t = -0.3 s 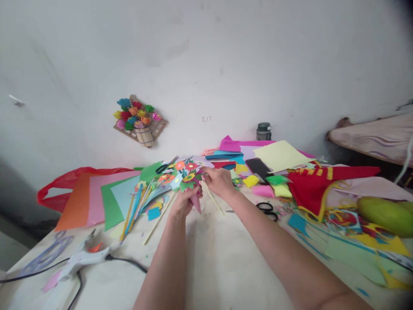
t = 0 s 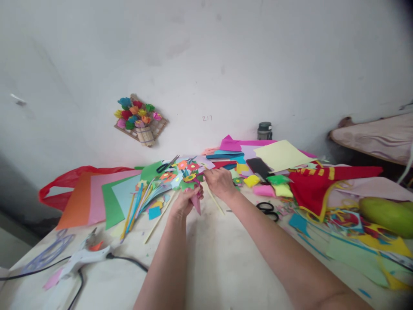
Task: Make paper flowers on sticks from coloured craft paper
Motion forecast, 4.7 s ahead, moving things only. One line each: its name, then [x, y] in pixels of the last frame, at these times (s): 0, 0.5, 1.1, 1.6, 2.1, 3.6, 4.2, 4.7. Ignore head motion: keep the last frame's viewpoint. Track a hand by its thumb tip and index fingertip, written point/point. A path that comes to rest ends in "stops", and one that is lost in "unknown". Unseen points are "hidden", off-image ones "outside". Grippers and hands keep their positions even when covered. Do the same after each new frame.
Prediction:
paper flower bouquet in pink cone: [188, 178] [185, 178] [185, 176] [184, 178] [186, 177] [21, 245] [100, 199] [167, 182]
white hot glue gun: [86, 255] [86, 255] [86, 255] [86, 255] [86, 255] hidden [151, 183] [210, 163]
left hand: [200, 188]/[199, 187] [195, 186]/[194, 184] [196, 185]/[195, 184] [198, 186]/[195, 184] [196, 186]/[195, 186] [15, 256]/[55, 244] [87, 210]/[118, 200] [173, 190]/[176, 192]
right hand: [206, 175]/[205, 175] [200, 179]/[200, 180] [200, 178]/[199, 180] [203, 178]/[202, 178] [217, 169]/[216, 170] [88, 265]/[86, 247] [160, 188]/[163, 188] [209, 170]/[212, 174]

